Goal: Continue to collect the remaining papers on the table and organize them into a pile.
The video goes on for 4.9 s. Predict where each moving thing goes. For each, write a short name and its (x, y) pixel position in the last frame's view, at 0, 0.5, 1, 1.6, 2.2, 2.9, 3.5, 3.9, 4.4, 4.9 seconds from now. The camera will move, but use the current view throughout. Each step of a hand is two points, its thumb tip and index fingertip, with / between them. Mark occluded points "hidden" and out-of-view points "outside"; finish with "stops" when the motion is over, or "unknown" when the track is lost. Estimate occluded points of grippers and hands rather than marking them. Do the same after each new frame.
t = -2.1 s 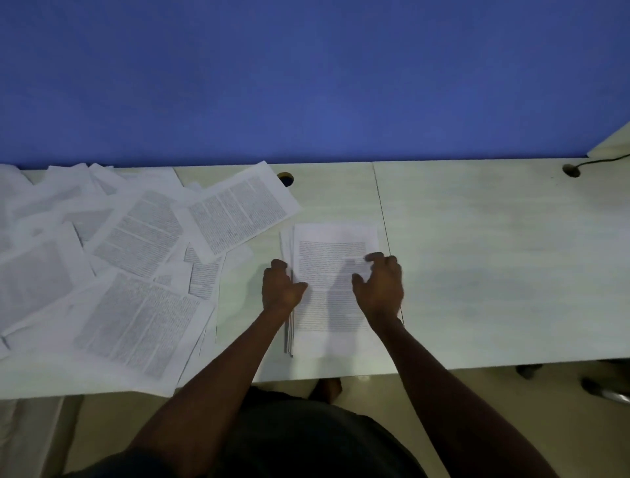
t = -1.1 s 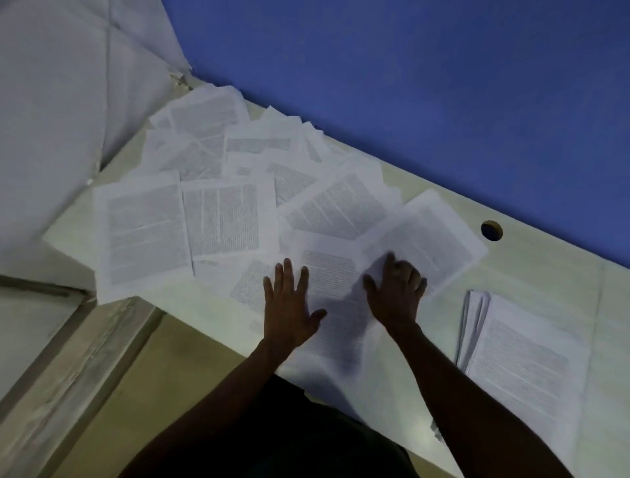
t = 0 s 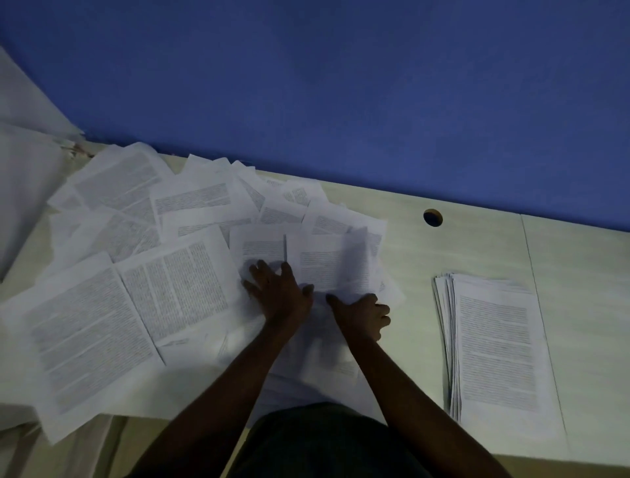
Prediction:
bunch of printed sheets: (320, 291) (307, 290) (326, 294) (352, 287) (347, 317) (331, 299) (341, 299) (351, 314) (362, 320) (370, 295)
left hand: (312, 284)/(283, 265) (301, 287)/(263, 266) (301, 299)/(285, 275) (293, 294)/(277, 296) (330, 299)/(322, 269) (318, 309)/(311, 300) (335, 315)/(328, 303) (248, 260)/(260, 267) (282, 301)/(295, 284) (338, 307)/(339, 298)
right hand: (326, 296)/(364, 302) (333, 287)/(338, 290) (332, 300)/(342, 300) (374, 317)/(377, 313) (384, 334)/(389, 320) (377, 341)/(375, 327) (372, 338)/(376, 321) (405, 355)/(402, 340) (406, 350)/(401, 338) (450, 316)/(424, 310)

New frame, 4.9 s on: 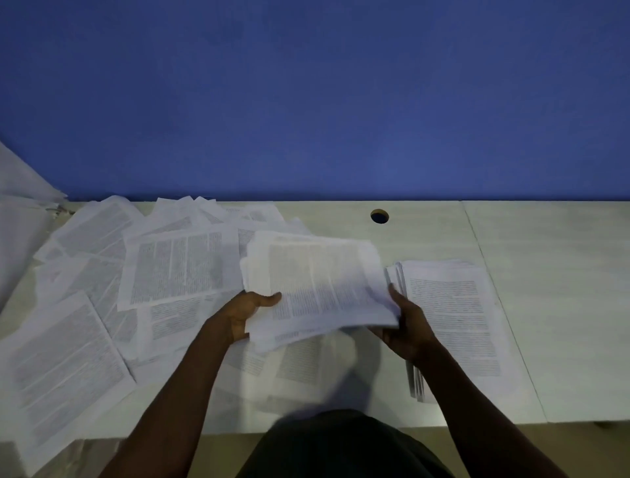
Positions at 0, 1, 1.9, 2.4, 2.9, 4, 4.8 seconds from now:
bunch of printed sheets: (317, 286) (428, 316) (460, 332) stops
bunch of printed sheets: hidden (288, 317) (288, 317) (262, 309) (258, 309) (320, 309) (316, 324)
left hand: (283, 297)/(288, 292) (430, 320)/(415, 304) (258, 350)/(241, 339) (251, 323)/(226, 305) (251, 300)/(227, 281) (263, 325)/(265, 323) (192, 314)/(197, 313)
right hand: (387, 289)/(367, 291) (469, 321)/(466, 315) (319, 327)/(355, 302) (277, 318)/(311, 323) (289, 318)/(298, 312) (341, 314)/(351, 311) (363, 318)/(369, 312)

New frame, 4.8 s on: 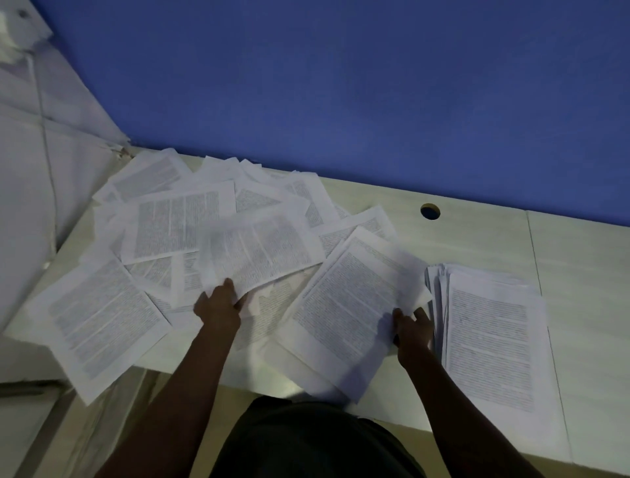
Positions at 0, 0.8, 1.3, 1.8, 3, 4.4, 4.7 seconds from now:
bunch of printed sheets: (346, 310) (338, 296) (343, 311) (336, 331) (373, 296) (318, 278) (333, 286)
left hand: (230, 276)/(234, 275) (335, 332)/(324, 326) (255, 273)/(247, 265) (326, 268)/(325, 247) (262, 168)/(259, 171) (304, 272)/(300, 266) (293, 273)/(292, 270)
right hand: (394, 314)/(400, 308) (351, 300)/(364, 297) (381, 302)/(379, 303) (358, 304)/(362, 298) (406, 301)/(410, 299) (376, 299)/(368, 299) (364, 325)/(368, 314)

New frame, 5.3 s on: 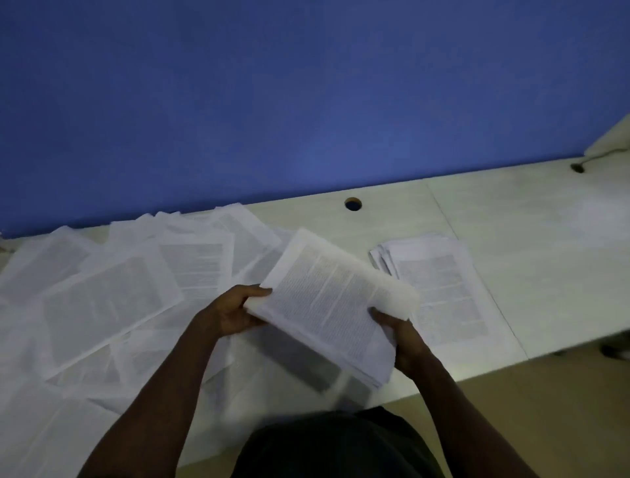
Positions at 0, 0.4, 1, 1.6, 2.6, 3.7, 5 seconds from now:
bunch of printed sheets: (333, 306) (421, 288) (432, 274) stops
bunch of printed sheets: hidden hidden (170, 308) (170, 308) (172, 293) (160, 290) (242, 271)
left hand: (274, 292)/(282, 291) (416, 305)/(412, 294) (377, 307)/(368, 311) (164, 354)/(148, 346) (157, 280)/(128, 283) (125, 295)/(73, 319) (156, 286)/(129, 312)
right hand: (369, 313)/(362, 309) (462, 314)/(460, 316) (407, 298)/(407, 290) (229, 290)/(248, 277) (197, 275)/(209, 272) (159, 261)/(201, 248) (260, 286)/(261, 280)

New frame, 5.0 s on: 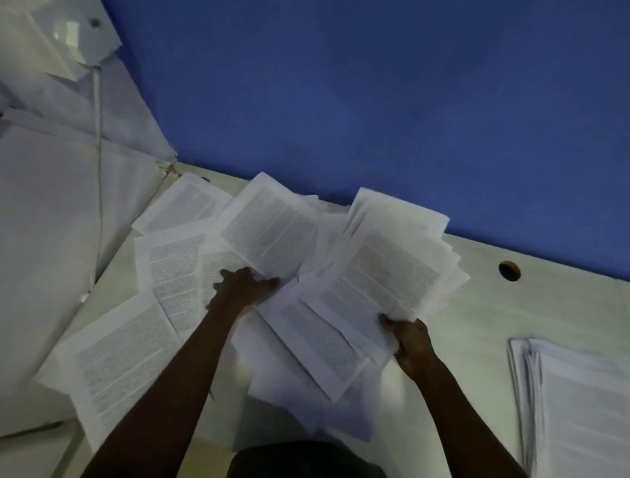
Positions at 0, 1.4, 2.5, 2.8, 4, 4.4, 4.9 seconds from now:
bunch of printed sheets: (364, 296) (411, 362) (407, 348) (400, 346) (408, 356) (425, 371) (418, 360)
left hand: (284, 273)/(247, 278) (407, 332)/(370, 305) (392, 365)/(384, 333) (367, 357)/(363, 336) (403, 363)/(380, 341) (405, 332)/(412, 343) (401, 366)/(400, 341)
right hand: (378, 322)/(380, 315) (456, 370)/(453, 356) (443, 350)/(458, 349) (494, 361)/(493, 348) (427, 367)/(446, 356) (457, 384)/(450, 369) (459, 377)/(450, 352)

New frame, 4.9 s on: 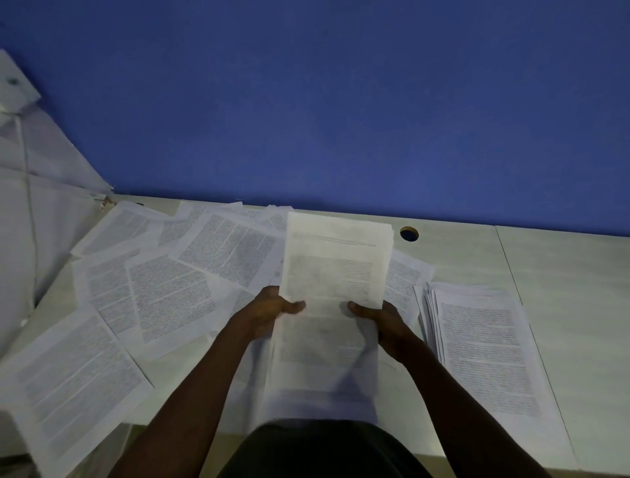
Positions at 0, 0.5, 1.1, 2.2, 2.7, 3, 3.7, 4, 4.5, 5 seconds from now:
bunch of printed sheets: (330, 310) (316, 315) (318, 321) (430, 326) (477, 357) (487, 354) stops
bunch of printed sheets: hidden hidden hidden (283, 338) (283, 338) (283, 338) (323, 334) (318, 338) (302, 330) (300, 333)
left hand: (306, 311)/(307, 294) (301, 320)/(298, 317) (248, 293)/(252, 297) (415, 332)/(409, 311) (475, 360)/(448, 340) (403, 342)/(391, 329) (271, 341)/(249, 325) (280, 326)/(240, 316) (275, 334)/(240, 313) (281, 329)/(271, 335)
right hand: (349, 306)/(348, 294) (345, 334)/(354, 322) (349, 355)/(355, 342) (457, 369)/(461, 363) (548, 424)/(568, 420) (471, 351)/(475, 338) (299, 352)/(305, 328) (311, 341)/(374, 341) (297, 323)/(352, 305) (321, 317)/(324, 306)

